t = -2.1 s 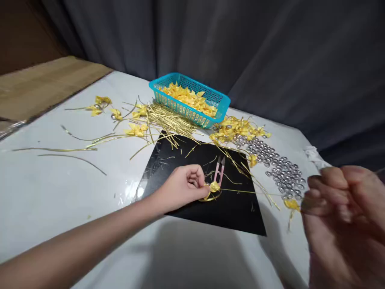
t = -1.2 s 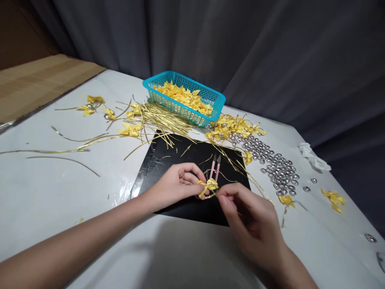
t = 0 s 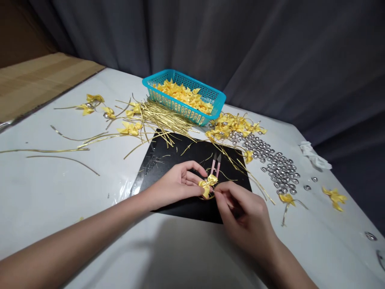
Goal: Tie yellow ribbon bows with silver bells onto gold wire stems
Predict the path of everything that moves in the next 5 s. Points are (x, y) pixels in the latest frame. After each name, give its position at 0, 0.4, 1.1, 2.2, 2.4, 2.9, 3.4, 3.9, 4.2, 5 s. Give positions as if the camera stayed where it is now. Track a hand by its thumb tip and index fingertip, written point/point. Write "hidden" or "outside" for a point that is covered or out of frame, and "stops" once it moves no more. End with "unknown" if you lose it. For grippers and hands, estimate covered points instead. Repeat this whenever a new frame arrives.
left hand: (209, 194)/(205, 178) (212, 191)/(204, 180) (211, 188)/(202, 181) (206, 179)/(203, 184) (207, 179)/(203, 182) (208, 179)/(204, 183) (209, 187)/(203, 180) (204, 180)/(202, 179) stops
right hand: (218, 193)/(215, 201) (216, 192)/(212, 197) (214, 192)/(210, 192) (213, 189)/(209, 189) (214, 189)/(209, 189) (215, 190)/(210, 190) (216, 190)/(212, 192) (213, 192)/(210, 196) (214, 191)/(210, 194) (215, 193)/(211, 197)

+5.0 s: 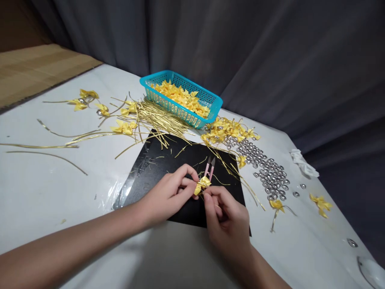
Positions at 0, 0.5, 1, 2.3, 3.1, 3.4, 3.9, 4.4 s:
yellow ribbon bow with silver bell and gold wire: (202, 185) (203, 183) (201, 181) (199, 182) (199, 183) (203, 184) (208, 189) (210, 191)
left hand: (197, 183)/(197, 184) (201, 184)/(200, 184) (200, 187)/(198, 186) (191, 187)/(195, 188) (192, 187)/(194, 189) (193, 191)/(195, 191) (201, 198)/(200, 200) (205, 210)/(210, 208)
right hand: (207, 197)/(203, 201) (206, 194)/(203, 196) (206, 194)/(202, 196) (202, 192)/(199, 197) (202, 194)/(199, 198) (204, 198)/(200, 198) (207, 203)/(202, 199) (206, 206)/(202, 204)

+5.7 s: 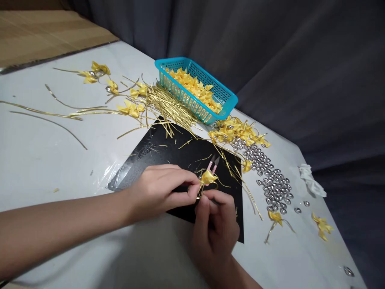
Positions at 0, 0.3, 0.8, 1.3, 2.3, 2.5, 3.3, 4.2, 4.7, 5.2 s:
yellow ribbon bow with silver bell and gold wire: (207, 178) (204, 177) (206, 179) (214, 190) (212, 191) (212, 190) (208, 179) (204, 196) (206, 190) (205, 188)
left hand: (197, 186)/(199, 188) (193, 183)/(196, 186) (195, 185)/(196, 187) (202, 202)/(200, 206) (194, 206)/(193, 214) (191, 202)/(199, 205) (193, 192)/(198, 188) (195, 199)/(198, 197) (193, 192)/(197, 191) (192, 192)/(193, 192)
right hand: (202, 201)/(200, 196) (203, 196)/(201, 194) (201, 199)/(199, 192) (202, 206)/(201, 201) (203, 208)/(202, 203) (202, 203)/(203, 193) (204, 192)/(219, 177) (204, 184)/(200, 188) (216, 177)/(210, 182) (211, 180)/(205, 185)

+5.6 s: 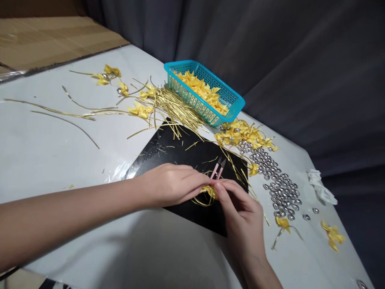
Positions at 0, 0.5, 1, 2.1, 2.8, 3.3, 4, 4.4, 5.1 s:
yellow ribbon bow with silver bell and gold wire: (209, 191) (211, 196) (209, 195) (207, 189) (201, 187) (203, 180) (202, 186) (200, 189) (214, 191)
left hand: (206, 187)/(212, 184) (206, 193)/(210, 191) (204, 190)/(205, 188) (190, 188)/(195, 191) (199, 185)/(194, 188) (198, 182)/(199, 184) (205, 187)/(210, 180) (210, 187)/(210, 185) (208, 195)/(209, 185)
right hand: (216, 184)/(208, 185) (213, 186)/(207, 179) (216, 182)/(210, 183) (290, 185)/(286, 186) (296, 187)/(292, 188) (212, 199)/(205, 209) (257, 180)/(253, 185) (306, 182)/(305, 186) (219, 186)/(217, 193)

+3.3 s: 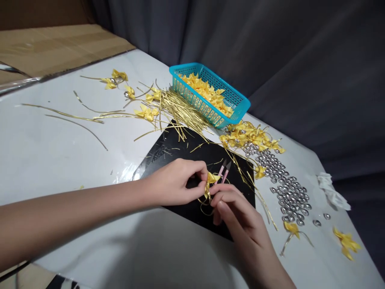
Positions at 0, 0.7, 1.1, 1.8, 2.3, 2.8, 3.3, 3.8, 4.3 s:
yellow ribbon bow with silver bell and gold wire: (209, 183) (208, 189) (206, 192) (220, 195) (218, 192) (221, 190) (216, 190) (210, 183) (210, 185)
left hand: (204, 185)/(205, 187) (212, 190)/(216, 183) (216, 190)/(216, 188) (215, 199)/(215, 189) (217, 207)/(212, 191) (215, 195)/(212, 185) (214, 189)/(214, 184) (218, 187)/(208, 183) (213, 161)/(196, 177)
right hand: (219, 203)/(212, 213) (266, 185)/(261, 190) (318, 188)/(316, 192) (226, 189)/(224, 197) (223, 190)/(219, 196) (233, 190)/(231, 194) (221, 189)/(222, 196) (239, 183)/(229, 190) (264, 184)/(256, 179)

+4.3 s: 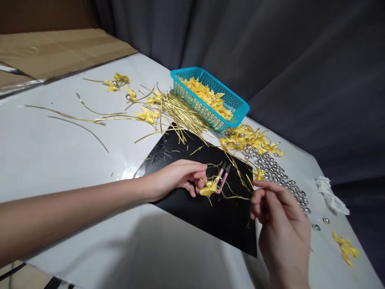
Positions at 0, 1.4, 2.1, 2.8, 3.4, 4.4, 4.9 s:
yellow ribbon bow with silver bell and gold wire: (209, 188) (214, 200) (215, 195) stops
left hand: (213, 164)/(195, 179) (215, 193)/(214, 188) (218, 184)/(214, 188) (216, 189)/(211, 186) (214, 193)/(208, 188) (214, 191)/(211, 188) (213, 187)/(211, 187)
right hand: (263, 187)/(255, 182) (223, 192)/(217, 198) (219, 197)/(215, 198) (218, 196)/(216, 191) (220, 195)/(225, 199) (222, 197)/(225, 192) (264, 192)/(267, 188)

